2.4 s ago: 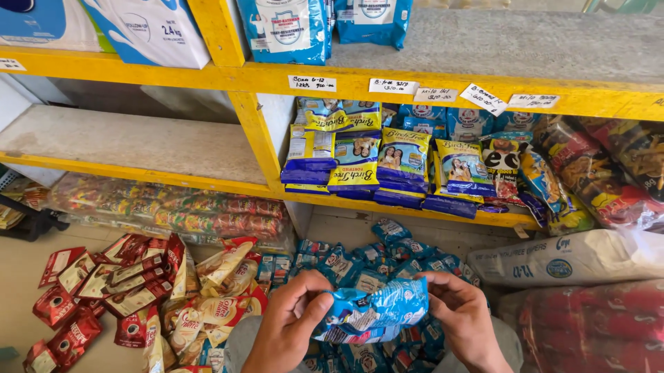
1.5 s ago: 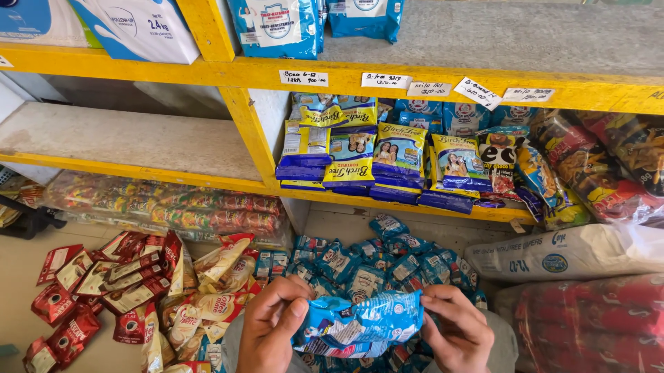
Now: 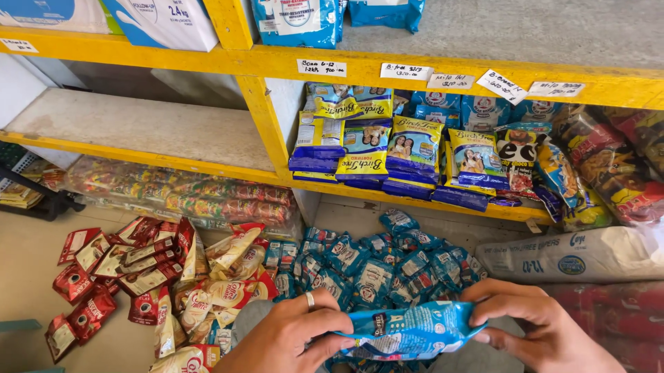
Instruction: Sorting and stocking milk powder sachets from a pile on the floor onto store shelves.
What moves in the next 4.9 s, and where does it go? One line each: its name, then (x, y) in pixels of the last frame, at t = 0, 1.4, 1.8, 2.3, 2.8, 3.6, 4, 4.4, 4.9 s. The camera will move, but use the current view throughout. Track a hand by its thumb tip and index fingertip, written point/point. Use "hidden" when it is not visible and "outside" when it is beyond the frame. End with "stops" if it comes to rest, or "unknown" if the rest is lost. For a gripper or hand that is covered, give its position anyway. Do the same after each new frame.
blue Bear Brand milk powder sachet: (409, 332) (371, 273) (349, 267) (383, 283) (412, 312) (384, 353) (396, 357) (420, 352) (417, 344)
left hand: (346, 349)/(345, 332) (362, 272)/(380, 261) (340, 283)/(356, 256) (316, 287)/(320, 249) (348, 325)/(335, 319) (328, 354)/(335, 337) (326, 369)/(326, 358) outside/(335, 361) (343, 354)/(329, 346)
right hand: (480, 338)/(477, 323) (391, 358)/(387, 345) (412, 283)/(405, 279) (460, 281)/(456, 273) (495, 282)/(490, 273) (466, 335)/(452, 326) (477, 335)/(473, 334) (514, 331)/(502, 333) (502, 294)/(497, 294)

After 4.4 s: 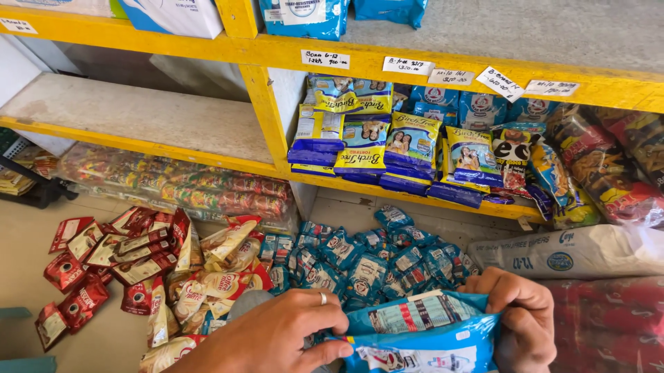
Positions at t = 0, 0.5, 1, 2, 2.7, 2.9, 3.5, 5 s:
blue Bear Brand milk powder sachet: (417, 336) (414, 328) (377, 296) (415, 263) (414, 250) (408, 226) outside outside
left hand: (346, 358)/(335, 342) (344, 334)/(331, 327) (381, 239)/(364, 244) (369, 256)/(340, 265) (368, 232)/(338, 245) (389, 176)/(356, 182) (409, 25)/(394, 8) (384, 43)/outside
right hand: (506, 317)/(494, 320) (495, 285)/(490, 284) (445, 282)/(395, 246) (445, 272)/(439, 253) (451, 265)/(431, 244) (438, 264)/(420, 237) (476, 46)/(472, 26) (409, 29)/(424, 2)

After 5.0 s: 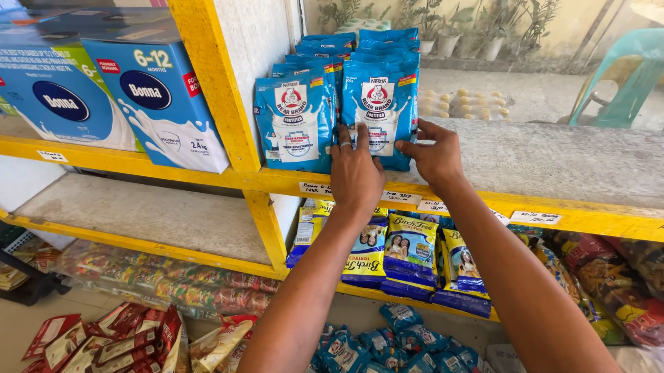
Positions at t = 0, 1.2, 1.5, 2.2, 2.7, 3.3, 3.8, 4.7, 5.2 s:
blue Bear Brand milk powder sachet: (378, 119) (373, 103) (372, 106) hidden hidden hidden hidden (344, 243) (344, 243)
blue Bear Brand milk powder sachet: hidden hidden hidden hidden (334, 366) (331, 370) outside outside outside
left hand: (375, 160)/(360, 123) (393, 159)/(378, 133) (389, 159)/(376, 132) (340, 339)/(331, 326) outside outside outside outside outside
right hand: (398, 146)/(411, 122) (391, 153)/(421, 118) (382, 155)/(424, 116) outside/(412, 361) outside outside/(357, 371) outside outside outside

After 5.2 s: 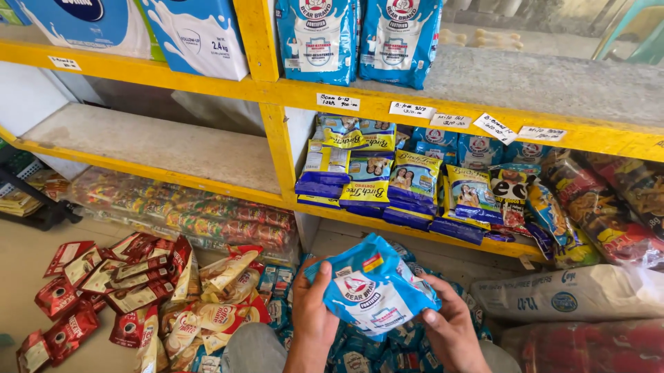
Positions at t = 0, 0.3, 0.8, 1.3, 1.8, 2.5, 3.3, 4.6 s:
blue Bear Brand milk powder sachet: (372, 289) (391, 292) (416, 308) (379, 335) (391, 348) (390, 366) (339, 293) (362, 274)
left hand: (328, 266)/(332, 261) (347, 285)/(344, 264) (363, 318)/(364, 303) (342, 313)/(332, 305) (334, 359)/(334, 342) outside/(309, 363) (338, 236)/(333, 244) (313, 276)/(320, 267)
right hand: (426, 310)/(423, 277) (436, 303)/(443, 275) (459, 303)/(462, 273) (443, 347)/(446, 318) (459, 344)/(459, 330) outside/(467, 356) (396, 328)/(382, 291) (418, 280)/(420, 275)

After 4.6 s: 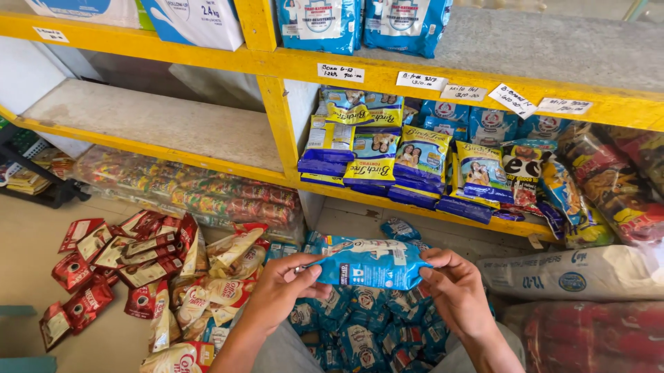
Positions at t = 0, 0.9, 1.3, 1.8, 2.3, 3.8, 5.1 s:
blue Bear Brand milk powder sachet: (368, 264) (363, 271) (363, 284) (371, 291) (417, 186) outside hidden
left hand: (318, 268)/(325, 257) (340, 266)/(339, 257) (352, 269)/(353, 259) (334, 243)/(346, 224) (387, 235)/(380, 200) (393, 24)/outside (368, 287)/(362, 272)
right hand: (428, 270)/(430, 265) (416, 297)/(427, 302) (405, 318)/(411, 304) (389, 307)/(368, 280) (417, 226)/(410, 205) (411, 52)/(449, 17) (442, 316)/(443, 321)

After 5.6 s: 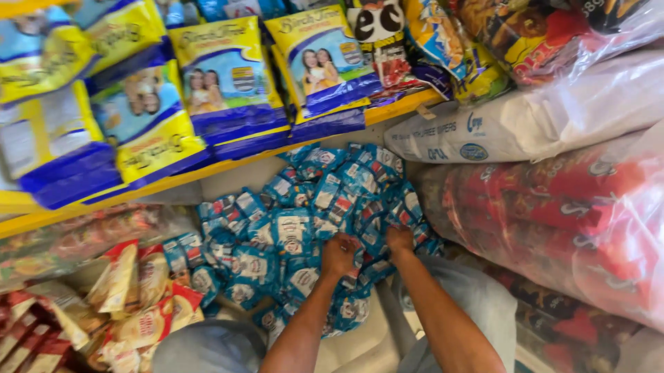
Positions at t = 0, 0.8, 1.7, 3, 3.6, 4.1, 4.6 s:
left hand: (353, 241)/(353, 240) (387, 231)/(384, 230) outside outside outside outside outside
right hand: (389, 227)/(391, 230) (381, 233)/(379, 234) outside/(339, 338) outside outside outside outside

